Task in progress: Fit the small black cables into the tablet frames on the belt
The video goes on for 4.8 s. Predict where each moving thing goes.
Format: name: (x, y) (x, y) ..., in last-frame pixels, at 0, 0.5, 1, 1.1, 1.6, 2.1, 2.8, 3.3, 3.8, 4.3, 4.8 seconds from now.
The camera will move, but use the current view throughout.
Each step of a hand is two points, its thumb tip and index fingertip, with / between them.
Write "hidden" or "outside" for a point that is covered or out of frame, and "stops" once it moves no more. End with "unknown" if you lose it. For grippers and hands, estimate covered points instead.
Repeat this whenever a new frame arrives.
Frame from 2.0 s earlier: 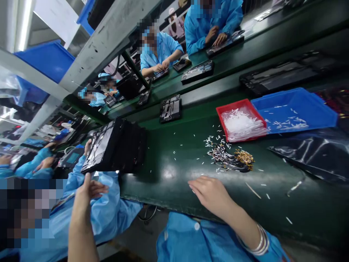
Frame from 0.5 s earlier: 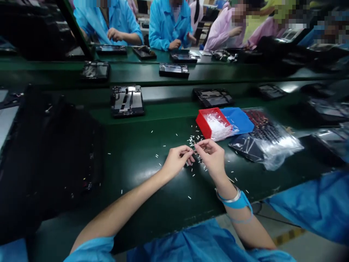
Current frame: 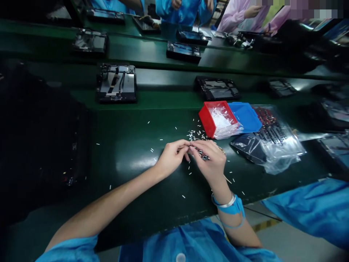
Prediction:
black tablet frame with silver panels: (217, 89) (217, 89) (217, 89) (217, 89) (217, 89) (217, 89) (189, 89) (198, 83) (189, 110) (169, 171) (169, 171)
small black cable: (190, 146) (193, 143) (187, 145) (188, 148) (192, 146) (228, 135) (230, 139) (238, 131) (226, 135) (184, 168) (147, 169)
left hand: (189, 148)/(195, 151) (186, 145)/(192, 141) (186, 147)/(193, 131) (184, 151)/(197, 132) (195, 146)/(194, 130) (179, 144)/(165, 127) (194, 100)/(188, 84) (202, 84)/(198, 83) unknown
right hand: (193, 146)/(189, 146) (224, 127)/(218, 125) (189, 146)/(185, 147) (191, 147)/(187, 149) (198, 143)/(192, 140) (230, 134)/(226, 134) (234, 138)/(230, 140) (241, 133)/(239, 131) (227, 136)/(226, 132) (180, 161)/(183, 155) (146, 160)/(146, 156)

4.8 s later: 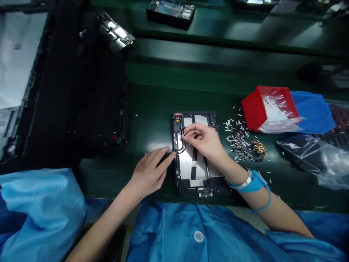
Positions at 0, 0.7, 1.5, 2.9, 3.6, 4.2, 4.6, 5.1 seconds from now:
black tablet frame with silver panels: (197, 154) (197, 154) (197, 154) (195, 154) (213, 52) (195, 51) stops
small black cable: (183, 145) (183, 144) (184, 139) (184, 136) hidden hidden hidden hidden
clear plastic bag of black parts: (316, 156) (316, 156) (316, 156) (316, 156) (316, 156) (316, 156) (316, 156) (301, 150)
left hand: (162, 162)/(174, 153) (166, 163)/(178, 154) (177, 168)/(184, 154) (177, 180)/(174, 157) (200, 63)/(207, 59) (251, 145)/(260, 143) (254, 168)/(270, 166) (253, 166)/(266, 161)
right hand: (183, 137)/(183, 133) (185, 135)/(185, 131) (184, 129)/(186, 131) (219, 165)/(221, 165) (272, 167)/(266, 162) (253, 160)/(253, 163) (329, 183)/(320, 178) (317, 157)/(307, 151)

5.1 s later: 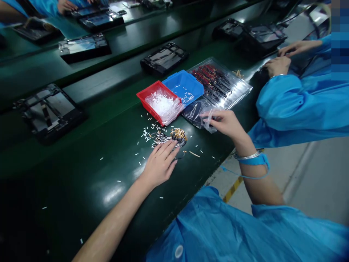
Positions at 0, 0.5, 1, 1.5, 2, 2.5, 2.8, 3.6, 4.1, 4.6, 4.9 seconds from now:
small black cable: hidden hidden hidden hidden hidden hidden (178, 158) (132, 162) (130, 157) (132, 157) (134, 158)
clear plastic bag of black parts: (201, 116) (209, 116) (209, 116) (210, 119) stops
bunch of small black pieces: hidden hidden hidden (219, 129) (198, 139) stops
left hand: (176, 160)/(181, 149) (173, 157)/(177, 146) (180, 165)/(181, 150) (178, 160)/(177, 143) (177, 164)/(181, 156) (173, 150)/(174, 154) (170, 154)/(168, 158) (131, 162)/(142, 166) (136, 159)/(138, 161) (136, 157)/(137, 159) (138, 160)/(142, 161)
right hand: (204, 119)/(199, 118) (204, 117)/(210, 107) (201, 124)/(201, 119) (210, 125)/(210, 123) (198, 141)/(194, 140) (202, 142)/(196, 141) (196, 146)/(192, 146) (137, 157)/(131, 160) (130, 158)/(126, 156) (135, 156)/(130, 159) (135, 154)/(133, 159)

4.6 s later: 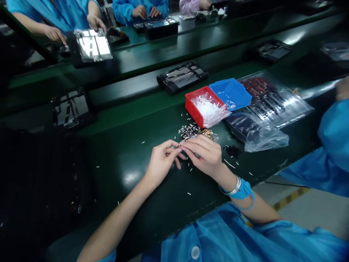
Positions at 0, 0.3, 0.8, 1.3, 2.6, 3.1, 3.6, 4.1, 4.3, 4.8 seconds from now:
black tablet frame with silver panels: (183, 76) (183, 76) (183, 76) (183, 76) (167, 82) (164, 173) (169, 171) stops
small black cable: (180, 146) (181, 147) (180, 148) (178, 144) (205, 129) (174, 161) (144, 178) (145, 177) (146, 175) (147, 173)
left hand: (185, 147)/(181, 150) (183, 151)/(186, 153) (183, 148)/(184, 150) (177, 143)/(178, 146) (149, 85)/(150, 84) (180, 227)/(182, 215) (136, 202)/(138, 187) (140, 199)/(141, 184) (139, 200)/(142, 183) (144, 197)/(144, 182)
right hand: (184, 146)/(180, 147) (184, 145)/(181, 148) (182, 146)/(180, 148) (213, 104)/(206, 103) (212, 126)/(204, 127) (176, 152)/(179, 150) (143, 171)/(144, 169) (145, 169)/(145, 169) (145, 168)/(147, 168) (146, 164)/(149, 165)

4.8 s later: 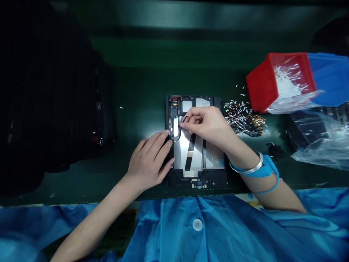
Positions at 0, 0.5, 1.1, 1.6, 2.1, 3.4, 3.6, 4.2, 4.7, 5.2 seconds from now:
black tablet frame with silver panels: (196, 142) (196, 142) (196, 142) (196, 142) (182, 91) (199, 27) stops
small black cable: (179, 134) (179, 132) (179, 127) (180, 126) (171, 84) hidden hidden hidden hidden hidden
left hand: (171, 157)/(174, 142) (175, 160)/(179, 141) (178, 157)/(182, 143) (192, 171)/(194, 149) (189, 131)/(208, 121) (243, 179)/(251, 164) stops
right hand: (180, 125)/(184, 127) (180, 124)/(184, 127) (180, 120)/(182, 122) (194, 109)/(193, 104) (274, 143)/(272, 143) (274, 152)/(268, 155) (266, 156)/(261, 157) (262, 163)/(255, 155) (264, 164)/(262, 155) (261, 164)/(258, 159)

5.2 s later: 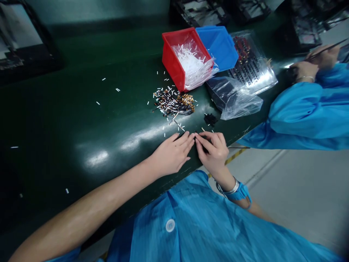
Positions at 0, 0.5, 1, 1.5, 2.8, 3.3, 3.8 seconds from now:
small black cable: hidden hidden (169, 121) (169, 129) (172, 122) (164, 117) (165, 110)
left hand: (190, 157)/(194, 140) (190, 157)/(194, 142) (165, 123)/(173, 117) (169, 130)/(177, 125) (177, 119)/(168, 132) (173, 117)/(172, 117) (167, 115)/(173, 107)
right hand: (198, 138)/(194, 135) (200, 136)/(196, 133) (188, 135)/(187, 138) (194, 140)/(194, 143) (179, 123)/(171, 123) (171, 114)/(162, 114) (171, 104)/(165, 107)

